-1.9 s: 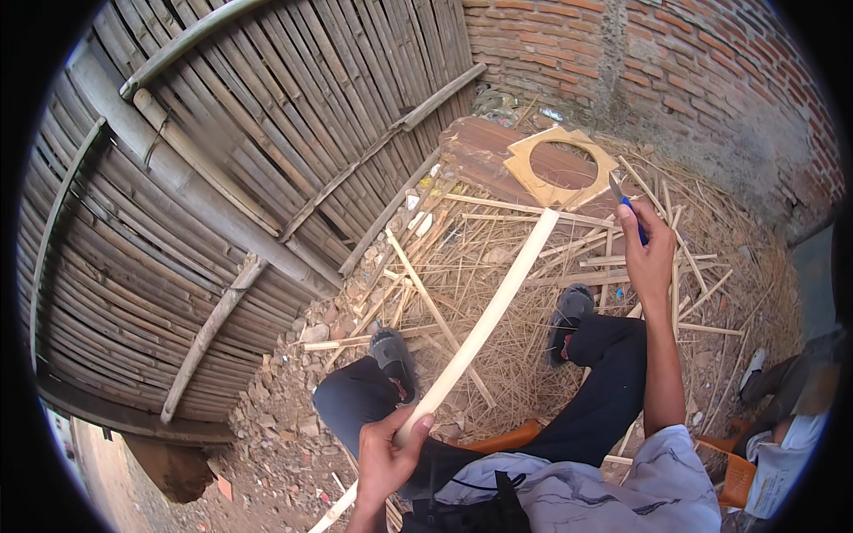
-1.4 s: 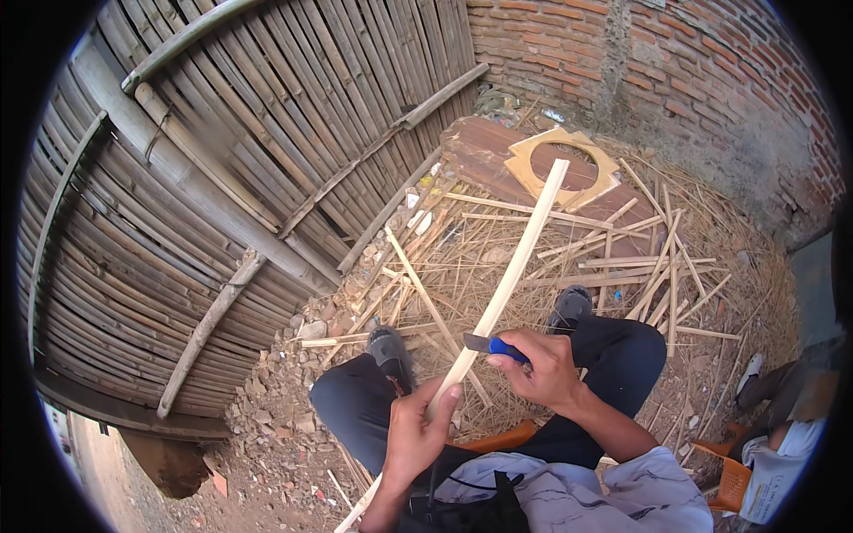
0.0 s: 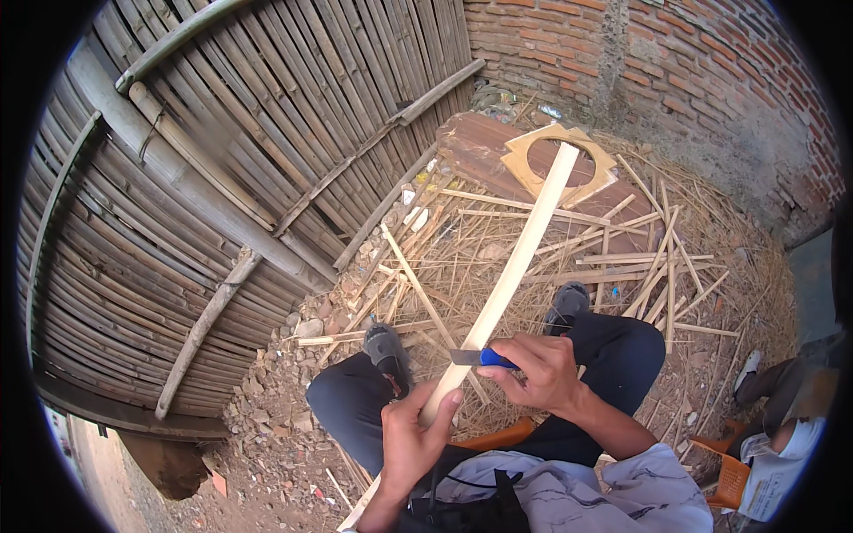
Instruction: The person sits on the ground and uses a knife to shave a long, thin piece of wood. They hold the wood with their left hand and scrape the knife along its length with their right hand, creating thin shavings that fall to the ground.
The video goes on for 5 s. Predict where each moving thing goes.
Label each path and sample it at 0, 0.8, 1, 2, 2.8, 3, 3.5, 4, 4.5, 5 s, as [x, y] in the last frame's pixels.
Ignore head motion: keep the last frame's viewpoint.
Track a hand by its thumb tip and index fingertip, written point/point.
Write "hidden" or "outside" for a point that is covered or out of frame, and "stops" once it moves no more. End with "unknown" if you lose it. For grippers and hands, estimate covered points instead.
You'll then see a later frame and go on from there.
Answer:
long pale bamboo strip: [477, 338] [454, 349] [468, 359] [462, 384] [463, 326] [470, 328] [485, 335] [484, 320] [486, 319] [482, 340]
blue-handled utility knife: [488, 357] [568, 290] [510, 342] [624, 210] [537, 304] [540, 295] [524, 297] [496, 344] [490, 341] [536, 300]
left hand: [458, 393]/[452, 380] [432, 406]/[426, 395] [449, 402]/[444, 391] [411, 437]/[417, 430] [424, 383]/[436, 416] [436, 384]/[442, 414] [470, 365]/[473, 351] [470, 358]/[468, 345] [472, 362]/[472, 349] [465, 379]/[467, 363]
right hand: [481, 369]/[492, 350] [557, 297]/[566, 288] [502, 354]/[515, 334] [611, 215]/[615, 218] [507, 315]/[517, 277] [507, 312]/[510, 274] [487, 316]/[487, 286] [485, 356]/[500, 335] [480, 355]/[494, 336] [522, 314]/[536, 297]

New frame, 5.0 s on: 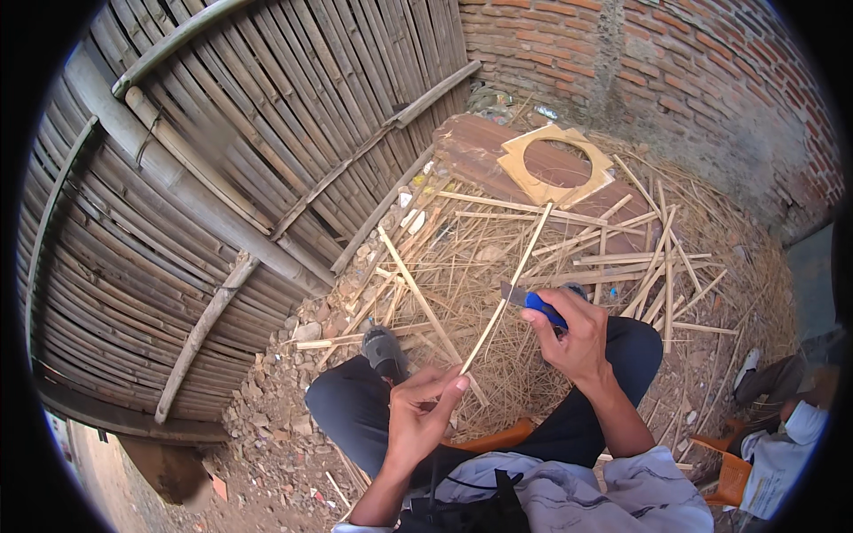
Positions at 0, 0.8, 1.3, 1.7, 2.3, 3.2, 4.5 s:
long pale bamboo strip: [480, 342] [455, 342] [476, 323] [472, 340] [463, 354] [463, 372] [355, 263]
blue-handled utility knife: [533, 302] [560, 259] [485, 344] [517, 309] [515, 323] [557, 275] [569, 259]
left hand: [463, 381]/[464, 366] [442, 380]/[439, 365] [463, 367]/[455, 350] [460, 381]/[455, 363] [460, 381]/[453, 364] [458, 397]/[454, 381] [435, 334]/[438, 334]
right hand: [519, 317]/[533, 299] [549, 269]/[560, 257] [477, 357]/[490, 339] [508, 320]/[519, 303] [508, 332]/[521, 315] [548, 285]/[558, 273] [566, 278]/[569, 246]

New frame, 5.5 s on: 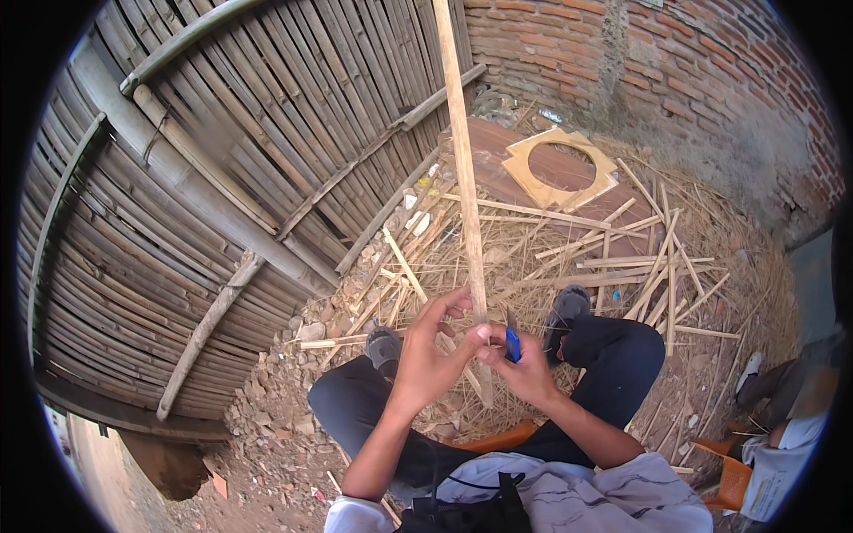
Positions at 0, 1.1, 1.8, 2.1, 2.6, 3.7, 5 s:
long pale bamboo strip: [468, 200] [537, 207] [534, 207] [544, 210] [550, 256] [539, 207] [551, 247]
blue-handled utility knife: [512, 340] [516, 331] [486, 350] [496, 343] [589, 253] [485, 355] [554, 290]
left hand: [478, 327]/[469, 297] [488, 353]/[471, 353] [483, 354]/[472, 352] [476, 351]/[471, 348] [466, 378]/[455, 383] [491, 362]/[458, 365] [448, 387]/[438, 398]
right hand: [475, 351]/[470, 335] [505, 346]/[516, 323] [486, 363]/[494, 338] [492, 354]/[505, 333] [575, 262]/[587, 249] [484, 365]/[489, 343] [548, 295]/[560, 280]

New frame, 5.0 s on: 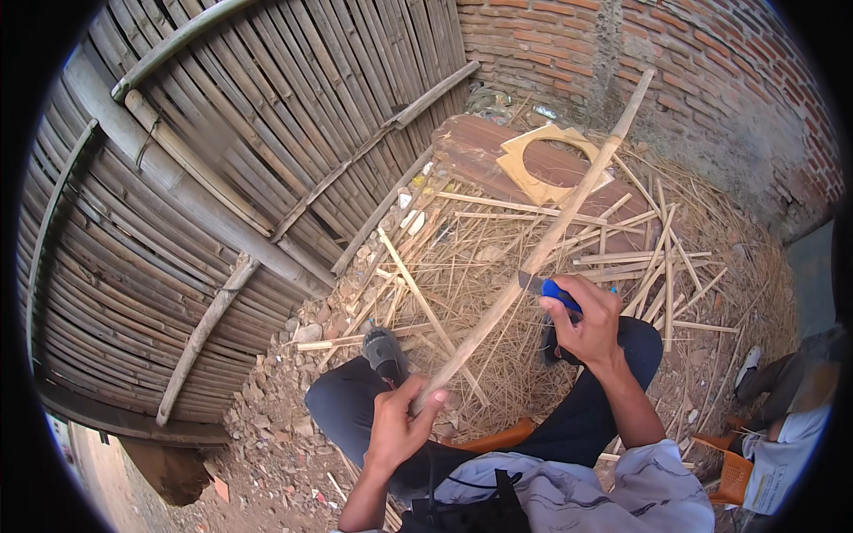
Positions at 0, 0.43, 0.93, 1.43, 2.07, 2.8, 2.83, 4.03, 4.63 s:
long pale bamboo strip: [546, 245] [537, 259] [494, 225] [524, 203] [532, 219] [543, 261] [544, 264] [514, 250] [519, 242]
blue-handled utility knife: [550, 289] [613, 210] [513, 317] [471, 357] [491, 335] [602, 225] [610, 218] [556, 229] [553, 222]
left hand: [445, 388]/[434, 399] [417, 406]/[412, 419] [444, 378]/[434, 384] [481, 370]/[466, 362] [475, 368]/[461, 367] [433, 401]/[427, 409] [430, 404]/[423, 413] [424, 372]/[439, 390] [447, 375]/[447, 372]
right hand: [544, 294]/[556, 279] [608, 214]/[613, 209] [506, 332]/[516, 314] [469, 369]/[478, 346] [484, 350]/[493, 328] [589, 235]/[594, 233] [603, 223]/[607, 225] [525, 249]/[518, 241] [544, 236]/[534, 238]

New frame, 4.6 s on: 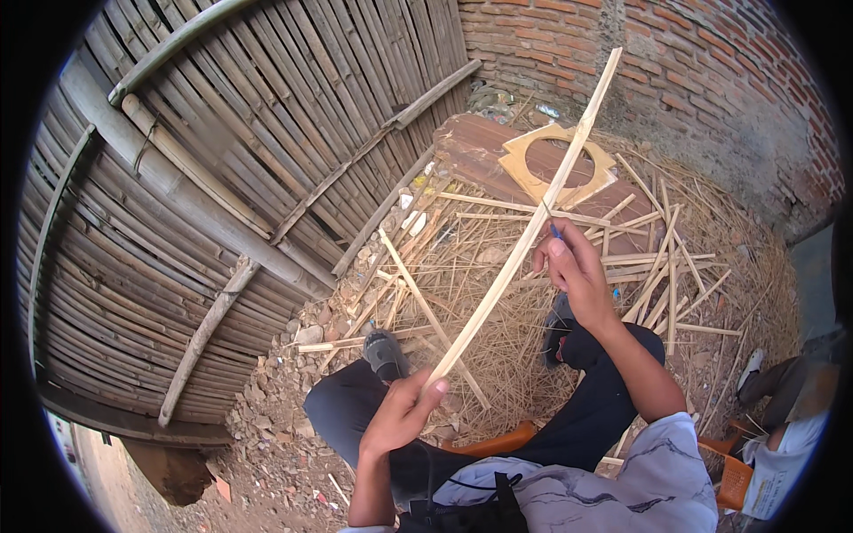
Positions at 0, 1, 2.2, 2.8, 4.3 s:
long pale bamboo strip: [520, 249] [509, 204] [512, 202] [501, 254] [485, 241]
blue-handled utility knife: [554, 229] [479, 324] [476, 338] [539, 248] [543, 281]
left hand: [445, 383]/[445, 379] [454, 345]/[452, 362] [458, 361]/[453, 355] [441, 387]/[438, 396] [422, 393]/[414, 403]
right hand: [545, 244]/[534, 245] [480, 338]/[488, 316] [474, 354]/[482, 329] [527, 266]/[536, 249] [547, 310]/[551, 274]

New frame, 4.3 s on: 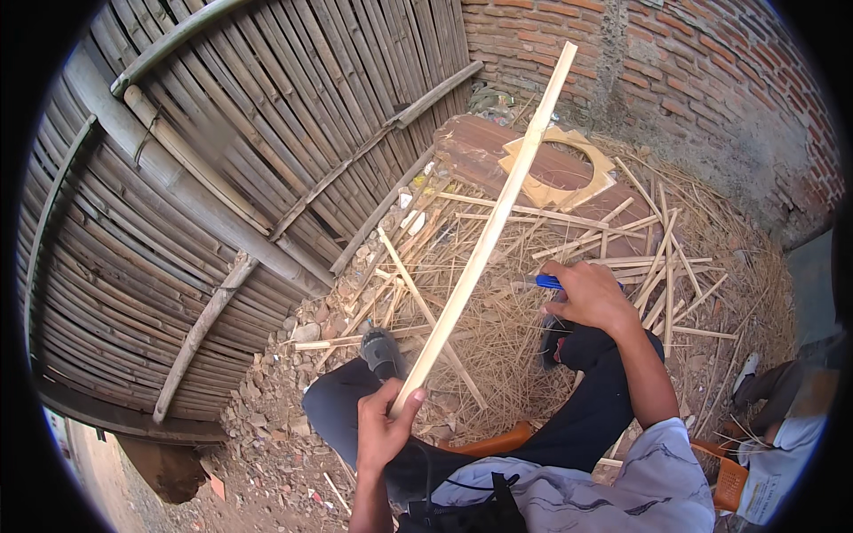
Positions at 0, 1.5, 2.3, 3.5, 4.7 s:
long pale bamboo strip: [488, 240] [528, 260] [499, 279] [498, 279] [509, 284]
blue-handled utility knife: [544, 281] [589, 241] [529, 293] [540, 260] [547, 252]
left hand: [423, 391]/[414, 401] [419, 413]/[409, 406] [469, 361]/[467, 344] [459, 380]/[467, 366] [448, 389]/[474, 393]
right hand: [548, 310]/[551, 275] [549, 250]/[539, 242] [518, 306]/[524, 289] [531, 270]/[543, 251] [541, 261]/[555, 247]

